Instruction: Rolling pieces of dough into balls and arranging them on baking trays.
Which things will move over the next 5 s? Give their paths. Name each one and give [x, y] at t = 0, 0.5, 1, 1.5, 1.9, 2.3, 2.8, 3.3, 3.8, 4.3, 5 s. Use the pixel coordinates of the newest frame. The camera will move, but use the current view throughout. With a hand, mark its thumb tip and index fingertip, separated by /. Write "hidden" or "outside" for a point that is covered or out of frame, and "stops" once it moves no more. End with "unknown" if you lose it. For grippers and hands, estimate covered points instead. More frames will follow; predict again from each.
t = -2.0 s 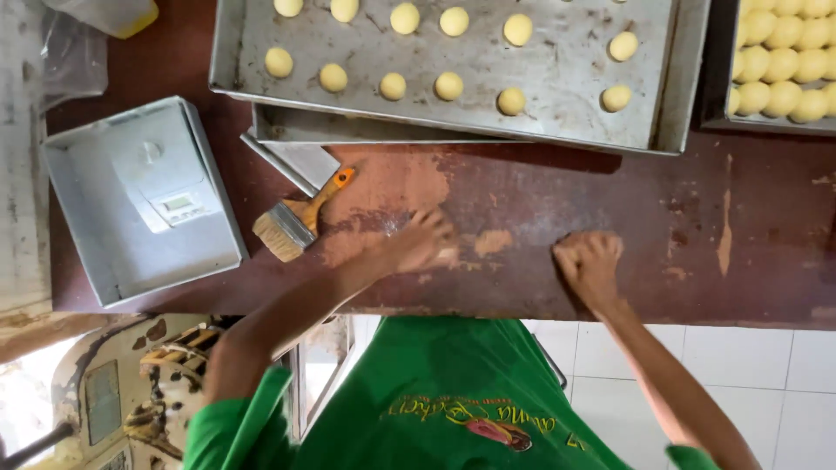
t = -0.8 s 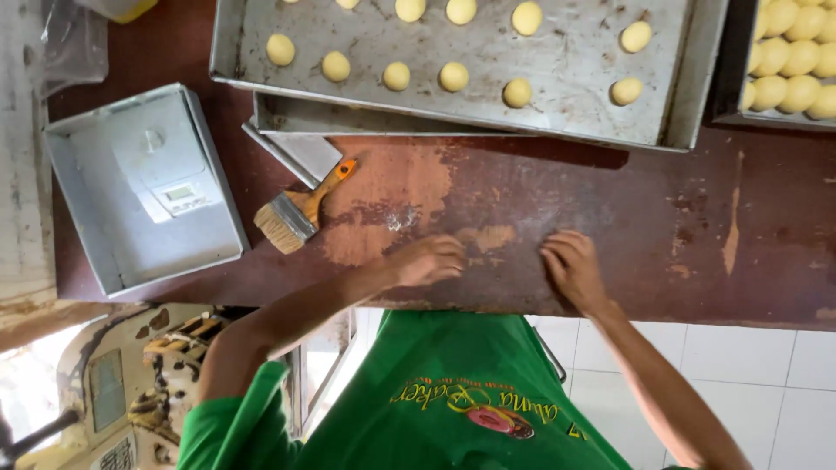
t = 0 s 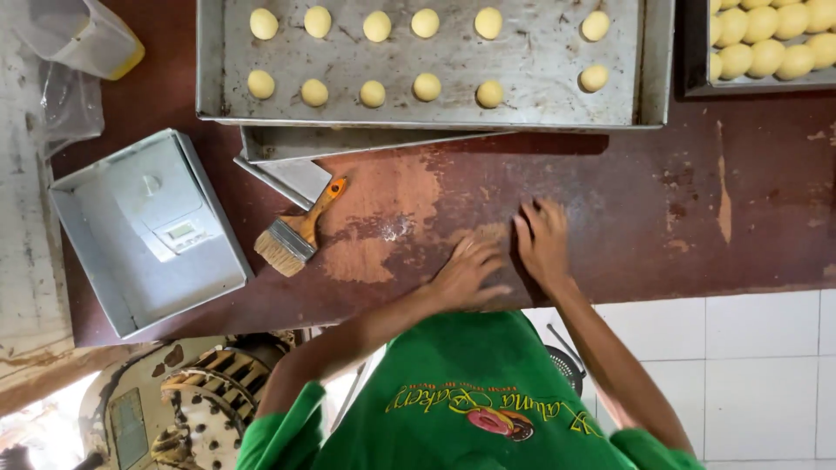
yellow dough ball: hidden [566, 97] [540, 88] stops
yellow dough ball: hidden [459, 217] [453, 225] [458, 188] [538, 14] [540, 34] stops
yellow dough ball: hidden outside outside outside outside outside outside [481, 4] [496, 235] [554, 257] hidden
yellow dough ball: [487, 22] [487, 22] [487, 22] [487, 22] [487, 22] [487, 22] [487, 22] [487, 22] [484, 235] hidden hidden
left hand: [503, 287]/[504, 261] [468, 237]/[465, 208] [458, 249]/[440, 202] [432, 239]/[411, 196] [438, 230]/[415, 193] [438, 231]/[418, 193] [437, 232]/[420, 197] [444, 237]/[425, 199] [488, 249]/[479, 242] [458, 234]/[454, 259] [496, 296]/[507, 258]
right hand: [520, 221]/[526, 206] [565, 99]/[572, 76] [487, 146]/[485, 141] [465, 195]/[455, 172] [533, 31]/[543, 5] outside outside [479, 25]/[483, 3] [507, 241]/[500, 229] [583, 215]/[565, 244] [492, 236]/[504, 223]

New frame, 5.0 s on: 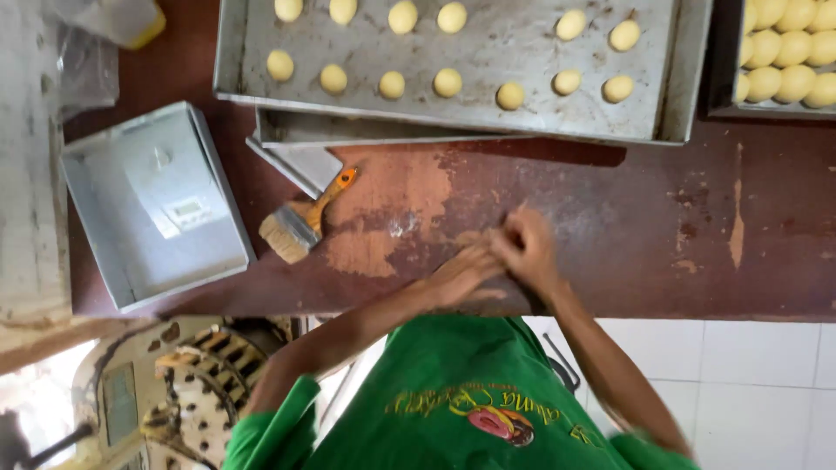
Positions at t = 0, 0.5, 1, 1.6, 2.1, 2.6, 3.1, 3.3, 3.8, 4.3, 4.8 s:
left hand: [501, 297]/[515, 260] [461, 293]/[473, 274] [453, 282]/[454, 273] [492, 248]/[496, 226] [513, 259]/[513, 250] [517, 270]/[529, 251] [507, 282]/[514, 260] [450, 256]/[457, 248] [460, 234]/[475, 218] [495, 211]/[497, 194] [499, 223]/[499, 204]
right hand: [501, 237]/[513, 225] [526, 258]/[526, 246] [557, 263]/[561, 260] [558, 208]/[567, 196] [527, 201]/[538, 192] [517, 209]/[527, 201] [522, 221]/[535, 207] [562, 231]/[565, 221] [578, 204]/[584, 201] [568, 187]/[568, 176] [563, 181]/[564, 169]

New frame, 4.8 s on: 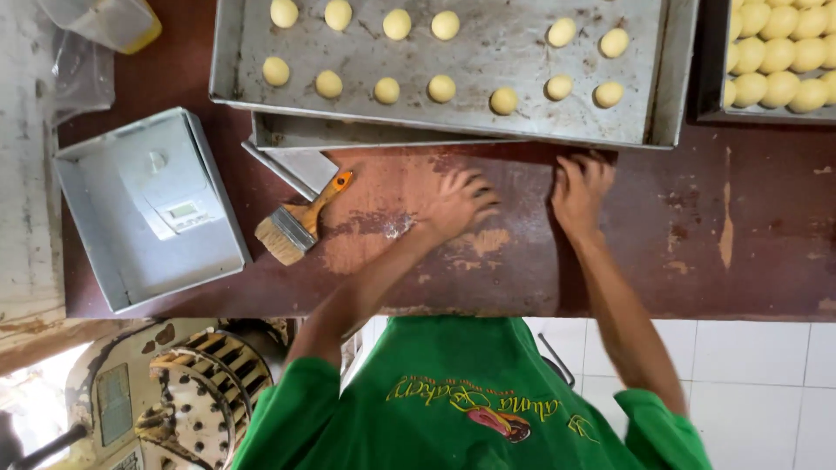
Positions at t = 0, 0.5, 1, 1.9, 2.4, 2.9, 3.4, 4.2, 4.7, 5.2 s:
yellow dough ball: hidden hidden hidden hidden hidden [511, 216] [526, 51] outside stops
yellow dough ball: hidden hidden hidden hidden hidden [382, 219] [435, 207] [543, 23] [538, 29] [538, 29]
left hand: [497, 215]/[496, 197] [512, 223]/[511, 206] [518, 227]/[528, 205] [442, 229]/[439, 198] [449, 250]/[446, 219] [390, 225]/[389, 212] [439, 220]/[441, 201] [543, 44]/[553, 4] [479, 30]/outside outside
right hand: [560, 172]/[561, 161] [551, 169]/[567, 161] [529, 172]/[543, 161] [456, 194]/[470, 185] [453, 211]/[464, 198] [510, 222]/[508, 203] [516, 59]/[515, 33] outside [601, 84]/[612, 65] [586, 203]/[592, 197]

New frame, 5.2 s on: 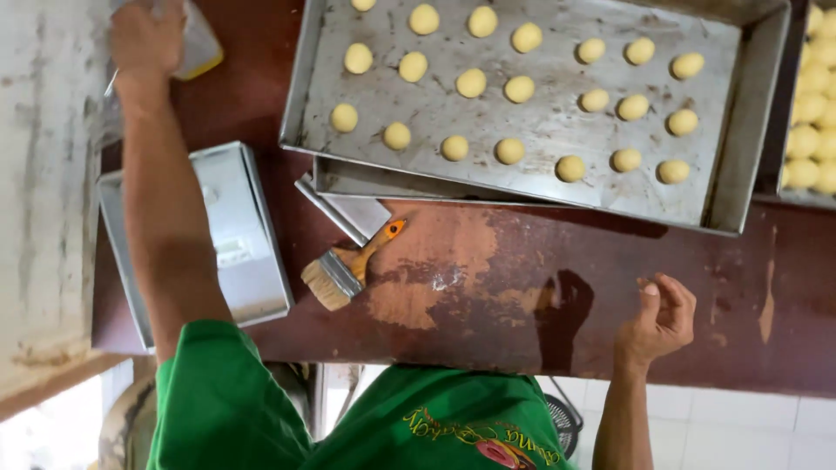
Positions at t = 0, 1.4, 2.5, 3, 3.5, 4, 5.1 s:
yellow dough ball: [455, 148] [455, 148] [455, 148] [476, 215] [498, 282] hidden hidden
yellow dough ball: [509, 150] [509, 150] [509, 150] [534, 150] [579, 286] hidden hidden
left hand: outside/[153, 3] [470, 317]/[446, 272] [571, 297]/[571, 247] [497, 145]/[494, 119] [497, 293]/[505, 273] [484, 333]/[498, 316] [521, 312]/[520, 300]
right hand: [655, 286]/[662, 280] [598, 296]/[602, 285] [591, 295]/[567, 245] [533, 149]/[533, 118] [581, 302]/[583, 285] [560, 299]/[561, 290] [535, 272]/[544, 259]

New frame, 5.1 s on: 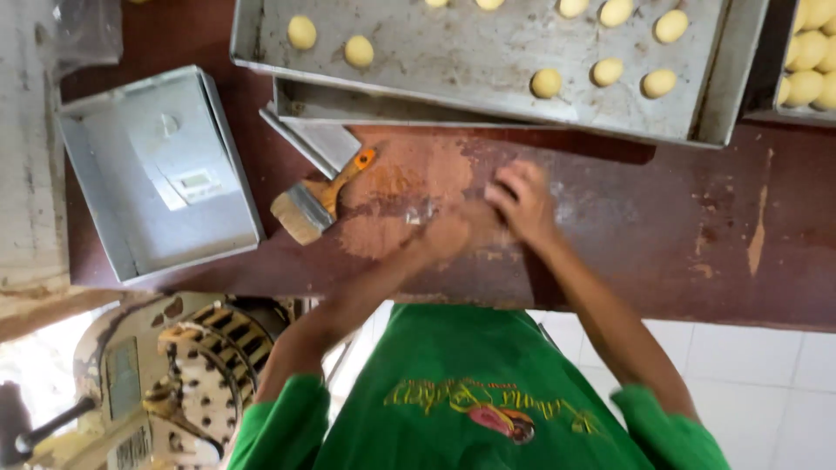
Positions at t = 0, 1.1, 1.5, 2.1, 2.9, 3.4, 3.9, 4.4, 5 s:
yellow dough ball: hidden hidden hidden hidden hidden hidden [434, 179] [435, 54] hidden
yellow dough ball: hidden hidden hidden hidden hidden hidden [545, 164] [480, 61] [477, 67]
yellow dough ball: [545, 82] [545, 82] [545, 82] [545, 82] [545, 82] [545, 82] [545, 82] [545, 82] [610, 162]
yellow dough ball: [489, 3] [489, 3] [489, 3] [489, 3] [489, 3] [489, 3] [489, 3] [489, 3] [491, 26]
left hand: [481, 239]/[481, 227] [414, 233]/[432, 210] [423, 246]/[435, 234] [470, 194]/[477, 175] [455, 188]/[455, 175] [481, 195]/[486, 185] [438, 195]/[442, 163] [435, 64]/[444, 41] [517, 23]/[510, 34]
right hand: [493, 194]/[503, 181] [539, 198]/[555, 198] [540, 213]/[548, 210] [512, 179]/[523, 168] [557, 176]/[558, 169] [537, 157]/[537, 151] [543, 177]/[547, 153] [481, 87]/[475, 57] [614, 130]/[589, 154]

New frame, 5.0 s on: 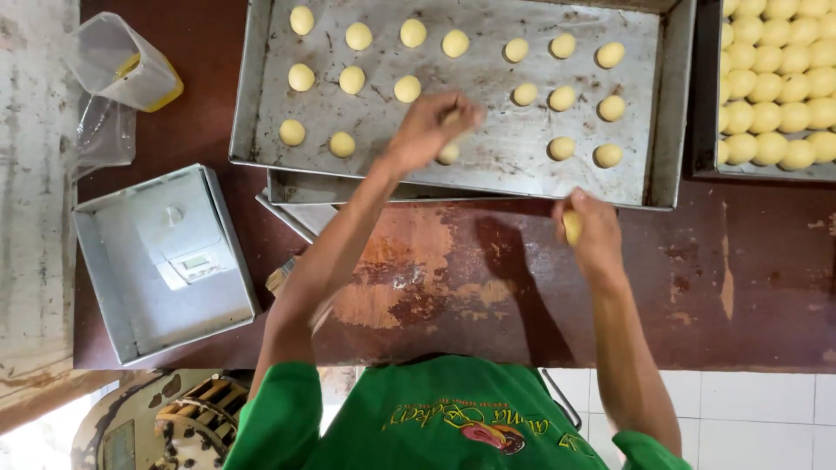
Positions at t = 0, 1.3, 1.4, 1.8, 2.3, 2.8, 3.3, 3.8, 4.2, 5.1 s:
left hand: [476, 116]/[472, 123] [446, 268]/[444, 242] [471, 308]/[470, 287] [450, 279]/[457, 261] [439, 311]/[445, 299] [415, 298]/[419, 291] [400, 280]/[412, 249] [426, 241]/[426, 233] [434, 261]/[436, 241] [445, 238]/[449, 221]
right hand: [573, 196]/[554, 217] [501, 249]/[506, 236] [480, 267]/[494, 242] [483, 253]/[495, 236] [497, 283]/[502, 276] [515, 284]/[517, 277] [530, 254]/[534, 252] [523, 229]/[527, 222] [513, 238]/[518, 231] [516, 230]/[519, 221]

